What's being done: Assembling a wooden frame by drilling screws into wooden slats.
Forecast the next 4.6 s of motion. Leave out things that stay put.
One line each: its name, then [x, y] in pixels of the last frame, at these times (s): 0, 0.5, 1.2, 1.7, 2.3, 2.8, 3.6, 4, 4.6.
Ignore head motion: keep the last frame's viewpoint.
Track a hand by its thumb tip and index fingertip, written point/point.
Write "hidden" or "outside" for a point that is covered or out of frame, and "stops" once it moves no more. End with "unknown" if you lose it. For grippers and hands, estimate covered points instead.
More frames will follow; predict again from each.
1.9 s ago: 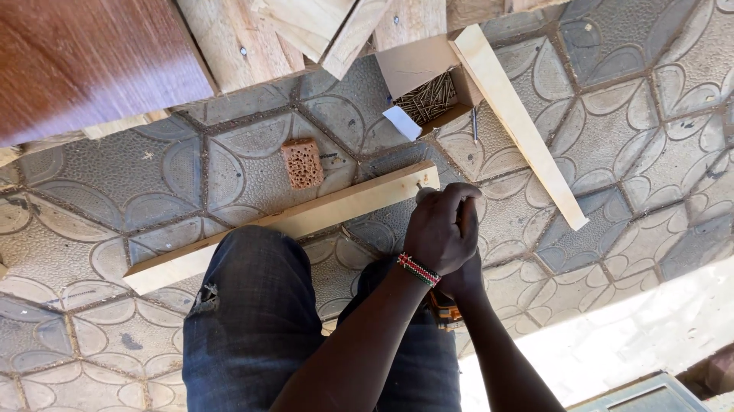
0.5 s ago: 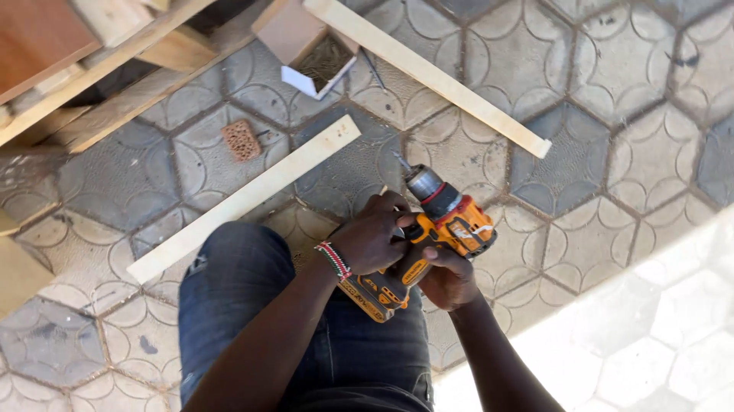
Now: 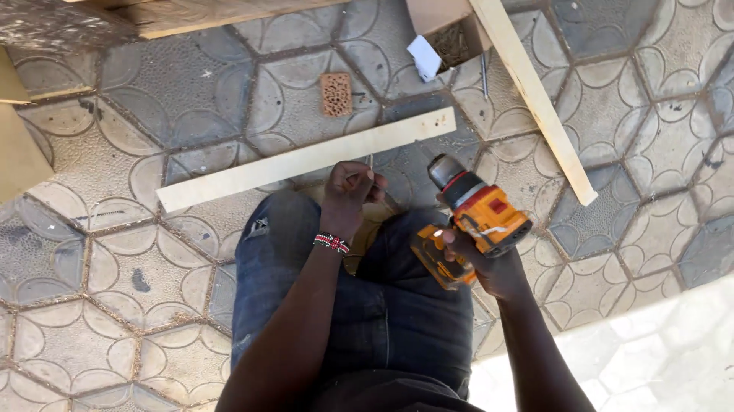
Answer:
orange cordless drill: [479, 215] [391, 212] [374, 226] [351, 218] [360, 221] [363, 212] [360, 203] [348, 207] [352, 203]
brass screw: [370, 164] [323, 162] [335, 171] hidden hidden hidden hidden [327, 168] [330, 164]
left hand: [368, 176]/[368, 169] [328, 162]/[331, 160] [338, 176]/[341, 175] [339, 176]/[354, 171] [346, 182]/[354, 174] [355, 179]/[365, 173] [347, 168]/[363, 182] [325, 168]/[322, 156] [318, 183]/[301, 159]
right hand: [447, 241]/[445, 240] [374, 239]/[375, 220] [372, 255]/[369, 200] [343, 230]/[358, 211] [354, 244]/[361, 233] [353, 230]/[364, 231] [351, 223]/[364, 213] [350, 229]/[364, 204] [365, 222]/[365, 205]

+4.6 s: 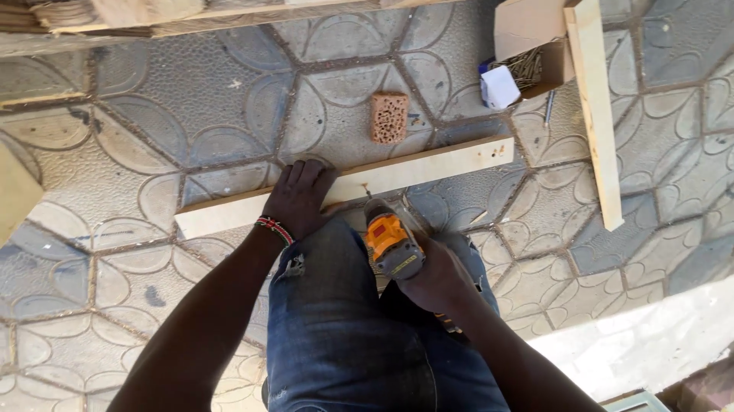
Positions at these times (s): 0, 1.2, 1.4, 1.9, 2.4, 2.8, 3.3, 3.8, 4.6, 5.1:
pale wooden slat with drilled holes: [349, 187] [358, 168] stops
brass screw: [367, 190] [361, 171] [361, 173] [359, 171] [364, 170] [363, 169] [365, 173] [367, 170] [362, 164] [361, 163]
left hand: [345, 201]/[328, 171] [316, 202]/[313, 170] [318, 201]/[314, 169] [317, 200]/[313, 170] [319, 199]/[314, 170] [318, 200]/[314, 170] [316, 199]/[313, 170] [316, 203]/[316, 172] [314, 200]/[314, 170] [312, 196]/[312, 168]
right hand: [407, 270]/[402, 239] [397, 265]/[397, 255] [398, 267]/[399, 255] [391, 265]/[391, 253] [394, 265]/[394, 257] [391, 258]/[394, 259] [385, 264]/[392, 256] [388, 256]/[393, 256] [380, 250]/[384, 251] [379, 247]/[383, 247]

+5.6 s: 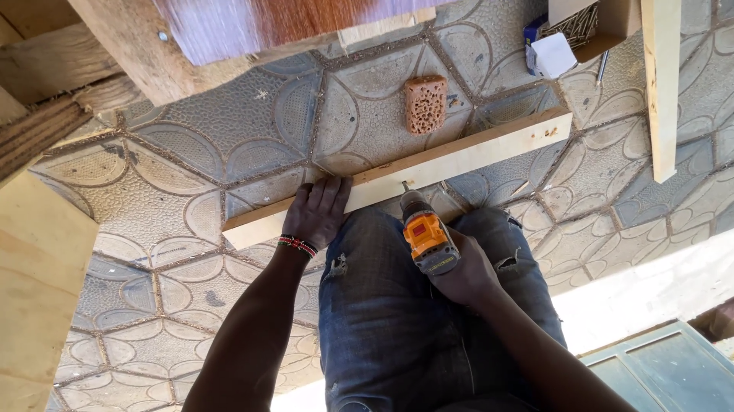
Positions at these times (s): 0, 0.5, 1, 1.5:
orange cordless drill: [428, 236] [428, 247] [625, 286] [639, 273]
pale wooden slat with drilled holes: [401, 175] [382, 174] [367, 162] [378, 184]
left hand: [353, 208]/[349, 176] [337, 207]/[335, 169] [478, 139]/[473, 102] [473, 157]/[501, 128]
right hand: [426, 263]/[428, 253] [443, 277]/[441, 237] [578, 284]/[571, 259] [601, 268]/[591, 244]

